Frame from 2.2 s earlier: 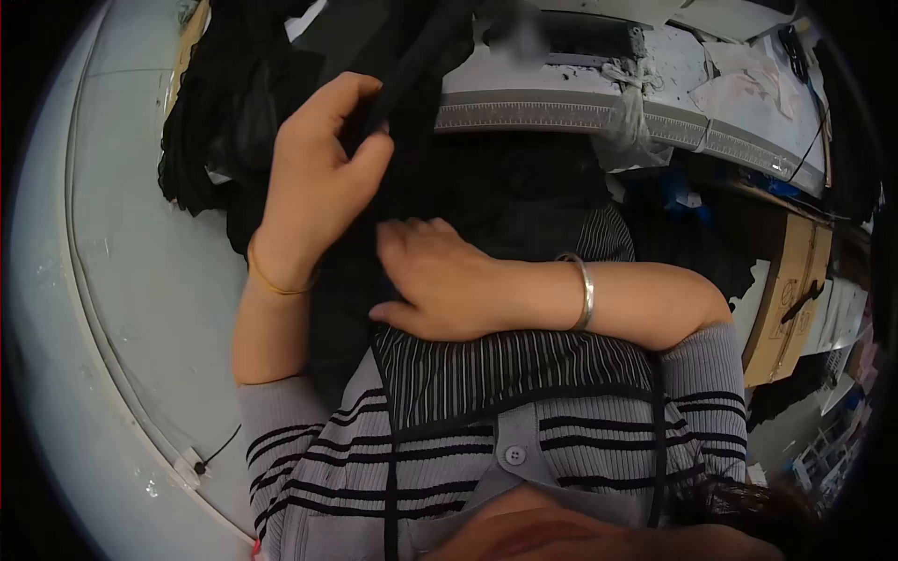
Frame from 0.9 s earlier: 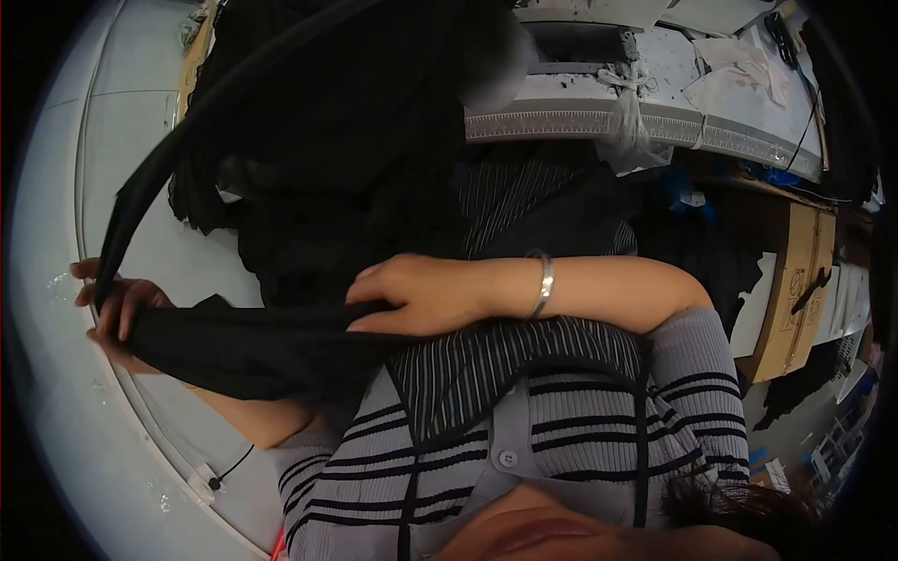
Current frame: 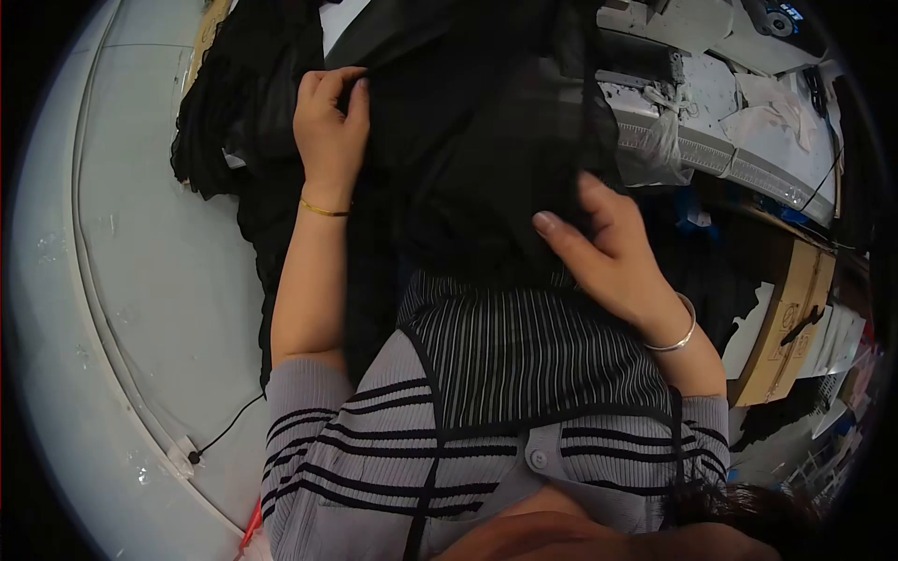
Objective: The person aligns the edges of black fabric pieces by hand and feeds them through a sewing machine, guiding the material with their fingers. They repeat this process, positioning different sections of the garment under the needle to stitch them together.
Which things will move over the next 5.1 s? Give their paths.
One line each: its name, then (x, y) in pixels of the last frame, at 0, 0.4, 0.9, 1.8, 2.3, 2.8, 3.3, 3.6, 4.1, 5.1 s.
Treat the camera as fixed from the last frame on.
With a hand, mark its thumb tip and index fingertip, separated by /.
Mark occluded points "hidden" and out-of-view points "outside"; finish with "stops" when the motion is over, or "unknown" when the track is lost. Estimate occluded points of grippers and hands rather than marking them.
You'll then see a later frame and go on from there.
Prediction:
black fabric garment: (456, 126) (469, 137) (428, 158) (440, 234) (464, 277) (498, 251) (542, 68) (545, 14) (514, 24) (530, 17)
left hand: (366, 85)/(359, 75) (365, 98)/(357, 90) (298, 157)/(298, 140) (317, 226)/(323, 216) (470, 346)/(478, 353) (409, 276)/(419, 273) (503, 71)/(455, 75) (525, 145)/(472, 114) outside outside
right hand: (538, 223)/(550, 212) (559, 266)/(566, 256) (547, 286)/(543, 269) (514, 297)/(538, 306) (498, 343)/(509, 337) (545, 375)/(565, 371) (600, 218)/(629, 160) (546, 134)/(537, 67) (596, 53)/(574, 52) (591, 65)/outside

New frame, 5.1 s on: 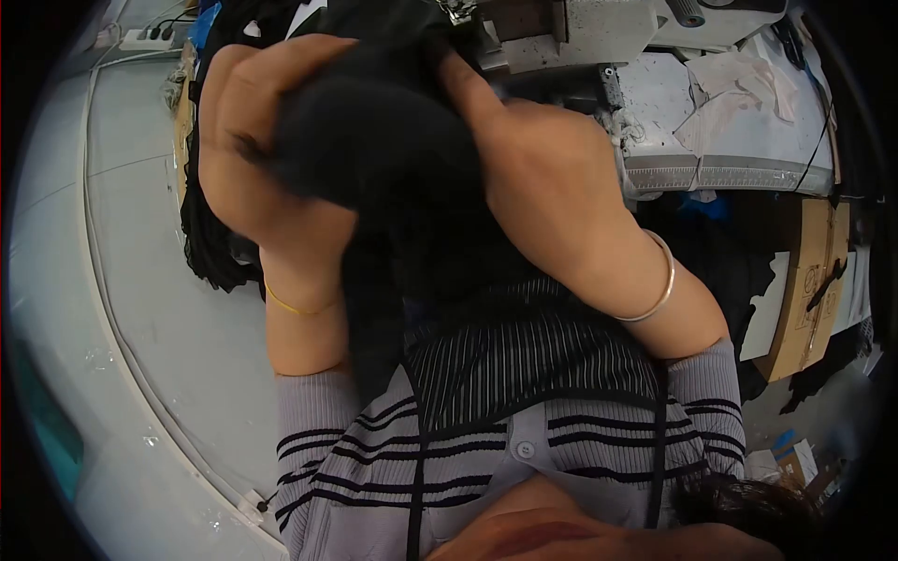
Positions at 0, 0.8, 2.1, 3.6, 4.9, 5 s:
black fabric garment: (400, 147) (435, 150) (428, 144) (431, 150) (429, 161) (429, 165)
left hand: (379, 89)/(365, 48) (421, 106)/(398, 87) (401, 85)/(381, 68) (433, 127)/(396, 106) (325, 128)/(305, 113) (313, 127)/(316, 107)
right hand: (497, 142)/(456, 67) (500, 159)/(496, 104) (507, 159)/(482, 65) (483, 154)/(494, 148) (498, 178)/(511, 99) (496, 176)/(492, 89)

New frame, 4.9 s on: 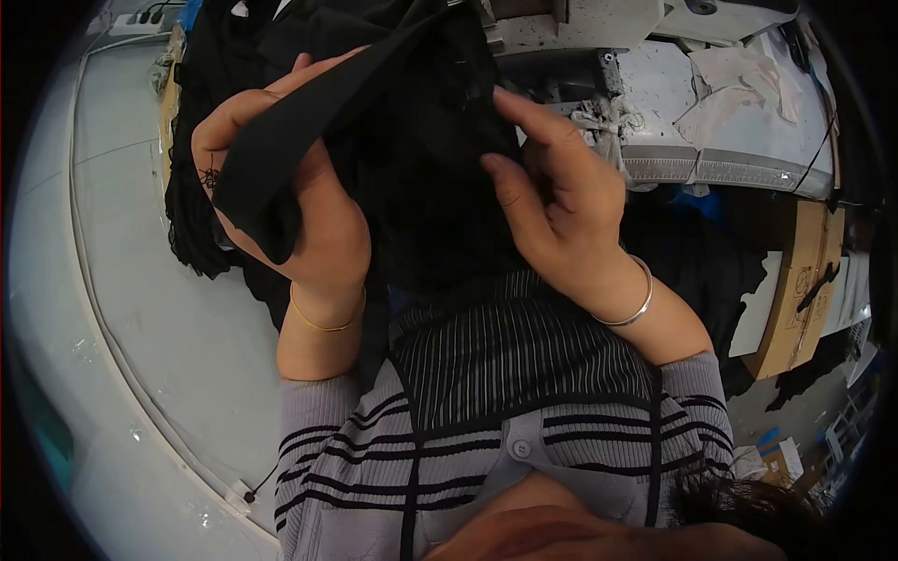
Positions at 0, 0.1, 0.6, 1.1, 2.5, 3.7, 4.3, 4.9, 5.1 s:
black fabric garment: (414, 140) (414, 145) (421, 140) (417, 127) (405, 103) (371, 95) (405, 167) (380, 117) (372, 122)
left hand: (300, 103)/(280, 88) (289, 103)/(292, 82) (423, 128)/(396, 117) (411, 114)/(370, 102) (400, 96)/(390, 39) (339, 158)/(334, 123) (355, 108)/(328, 85) (331, 95)/(313, 63) (283, 107)/(276, 92)
right hand: (488, 161)/(506, 77) (486, 159)/(486, 65) (493, 153)/(470, 82) (503, 135)/(464, 64) (452, 158)/(430, 147) (459, 141)/(455, 107) (498, 187)/(505, 180) (449, 169)/(471, 172) (458, 142)/(466, 142)

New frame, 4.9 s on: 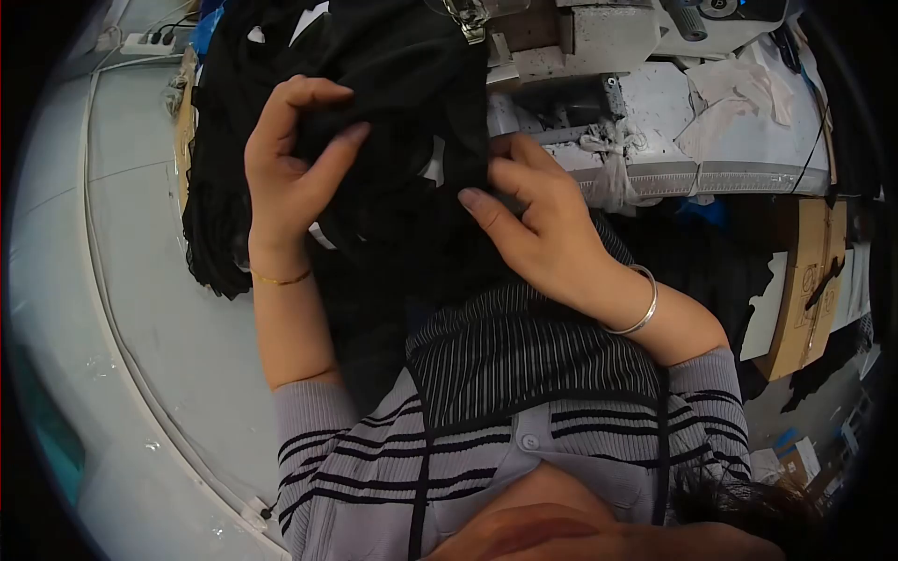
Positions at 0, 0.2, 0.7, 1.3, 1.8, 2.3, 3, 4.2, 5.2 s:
black fabric garment: (407, 147) (399, 152) (414, 154) (433, 116) (454, 171) (491, 180) (482, 151) (460, 154) (471, 173)
left hand: (359, 126)/(342, 96) (313, 136)/(307, 122) (410, 205)/(413, 193) (502, 203)/(491, 210) (397, 122)/(389, 118) (468, 141)/(452, 135) (453, 103)/(453, 99) (420, 76)/(424, 72) (459, 88)/(459, 78)
right hand: (471, 194)/(491, 197) (479, 170)/(485, 169) (491, 149)/(460, 81) (532, 187)/(527, 169) (518, 158)/(516, 160) (534, 164)/(501, 108) (502, 149)/(504, 118) (497, 115)/(495, 113) (488, 137)/(485, 122)

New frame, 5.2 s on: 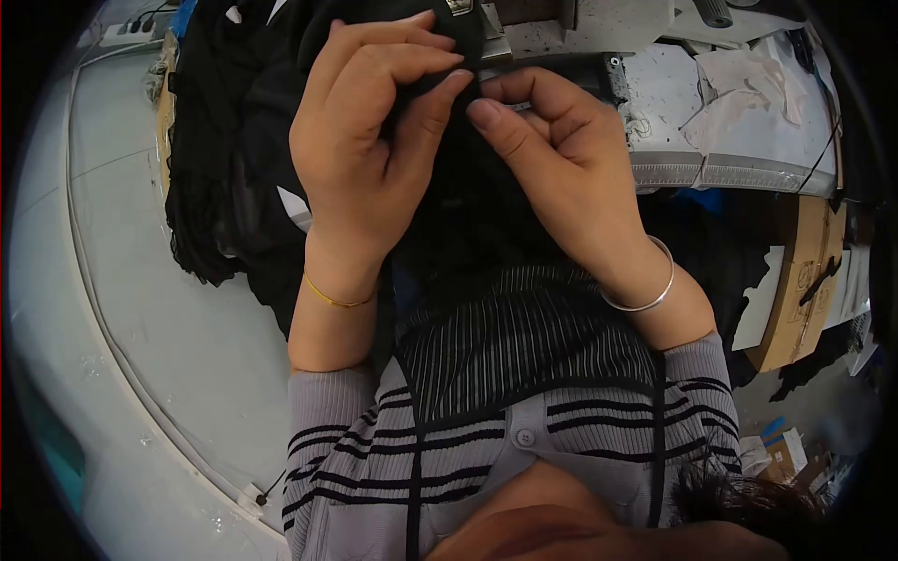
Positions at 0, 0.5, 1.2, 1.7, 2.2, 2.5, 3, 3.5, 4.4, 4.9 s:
black fabric garment: (456, 161) (486, 190) (490, 171) (490, 174) (397, 149) (321, 159) (395, 155) (409, 149) (416, 95) (427, 68)
left hand: (443, 65)/(442, 53) (472, 110)/(479, 103) (462, 63)/(466, 44) (446, 58)/(465, 23) (305, 154)/(304, 143) (214, 103)/(175, 74) (325, 127)/(294, 119) (451, 221)/(396, 218) (481, 176)/(477, 182) (455, 168)/(453, 161)
right hand: (475, 120)/(473, 102) (499, 136)/(487, 100) (492, 93)/(484, 94) (490, 88)/(481, 87) (462, 218)/(489, 201) (293, 291)/(286, 246) (463, 123)/(450, 134) (457, 152)/(446, 91) (495, 167)/(505, 92) (501, 148)/(490, 119)

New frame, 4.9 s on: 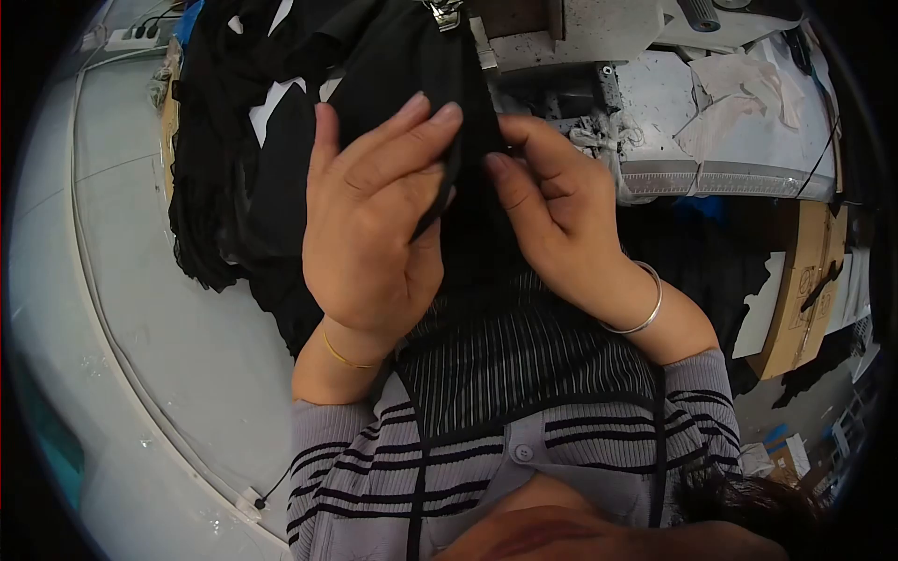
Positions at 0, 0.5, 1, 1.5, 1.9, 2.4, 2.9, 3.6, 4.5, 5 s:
black fabric garment: (414, 84) (470, 156) (447, 185) (402, 220) (375, 244) (415, 216) (414, 274) (420, 257) (403, 160) (390, 80)
left hand: (442, 182)/(437, 176) (449, 116)/(450, 113) (425, 142)/(406, 130) (286, 225)/(275, 208) (218, 163)/(243, 133) (284, 182)/(268, 154) (275, 226)/(253, 214) (323, 133)/(341, 117) (342, 224)/(332, 198) (443, 165)/(454, 169)
right hand: (489, 161)/(477, 132) (485, 137)/(474, 108) (475, 143)/(472, 134) (506, 284)/(513, 276) (493, 302)/(505, 303) (506, 257)/(514, 250) (502, 291)/(509, 270) (470, 337)/(439, 316) (479, 168)/(444, 95) (486, 166)/(487, 103)

